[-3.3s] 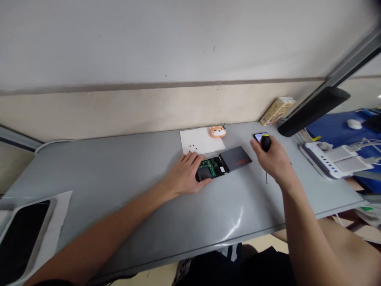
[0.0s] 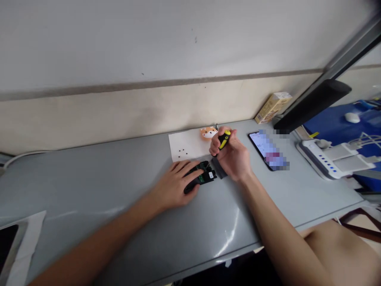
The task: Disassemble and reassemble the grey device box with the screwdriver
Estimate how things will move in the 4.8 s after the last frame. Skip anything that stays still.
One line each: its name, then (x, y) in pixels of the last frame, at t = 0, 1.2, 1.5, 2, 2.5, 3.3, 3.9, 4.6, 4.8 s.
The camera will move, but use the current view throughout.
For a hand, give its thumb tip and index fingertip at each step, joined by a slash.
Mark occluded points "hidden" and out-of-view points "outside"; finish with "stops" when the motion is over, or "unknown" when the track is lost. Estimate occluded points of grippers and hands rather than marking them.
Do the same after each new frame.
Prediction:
right hand: (232, 127)/(221, 136) (232, 129)/(224, 138) (235, 126)/(223, 139) (233, 126)/(223, 137) (235, 126)/(225, 140) (237, 126)/(222, 137) (231, 130)/(224, 137) (236, 126)/(221, 144) (232, 127)/(220, 145)

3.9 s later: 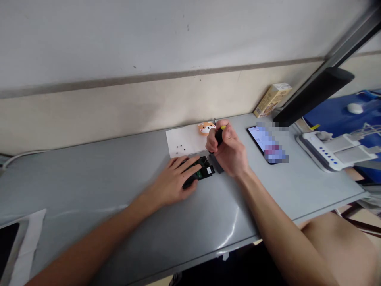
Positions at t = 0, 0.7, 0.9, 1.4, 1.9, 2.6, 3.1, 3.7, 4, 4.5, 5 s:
black and yellow screwdriver: (217, 141) (216, 143) (216, 142) (218, 141) (215, 143) (221, 141) (220, 143) (206, 153) (202, 157) (201, 158) (189, 150)
left hand: (195, 179)/(202, 168) (195, 179)/(201, 167) (194, 179)/(201, 167) (195, 179)/(201, 166) (195, 180)/(201, 168) (189, 168)/(191, 169) (198, 138)/(197, 140) (179, 170)/(185, 165) (186, 174)/(188, 166) stops
right hand: (226, 122)/(219, 131) (231, 118)/(217, 137) (227, 120)/(216, 138) (229, 120)/(217, 138) (227, 121)/(215, 139) (239, 118)/(233, 132) (236, 125)/(233, 139) (221, 132)/(218, 146) (215, 136)/(212, 150) (211, 136)/(208, 152) (190, 127)/(192, 143)

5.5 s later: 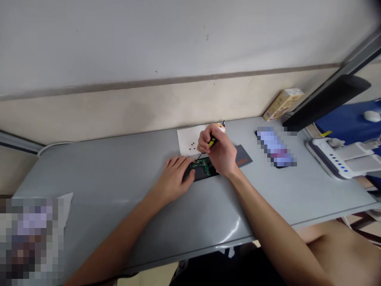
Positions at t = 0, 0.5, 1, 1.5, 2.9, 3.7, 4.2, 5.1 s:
black and yellow screwdriver: (208, 146) (206, 147) (206, 147) (203, 144) (207, 140) (206, 138) (206, 140) (209, 140)
right hand: (212, 125)/(211, 141) (210, 127)/(209, 143) (210, 127)/(208, 143) (208, 128)/(207, 136) (220, 120)/(213, 129) (219, 121)/(205, 130) (216, 123)/(207, 132) (225, 117)/(213, 129)

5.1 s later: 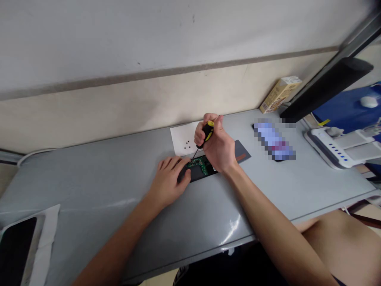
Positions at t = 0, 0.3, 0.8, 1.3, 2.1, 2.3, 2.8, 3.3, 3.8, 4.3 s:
black and yellow screwdriver: (204, 137) (201, 139) (204, 138) (207, 139) (206, 139) (206, 140) (204, 142) (202, 143) (193, 143) (202, 139)
right hand: (219, 111)/(208, 125) (213, 118)/(206, 127) (214, 120)/(208, 129) (219, 118)/(209, 134) (218, 121)/(209, 136) (216, 122)/(208, 137) (216, 123)/(208, 138) (214, 124)/(205, 137) (202, 129)/(196, 134) (212, 121)/(207, 129)

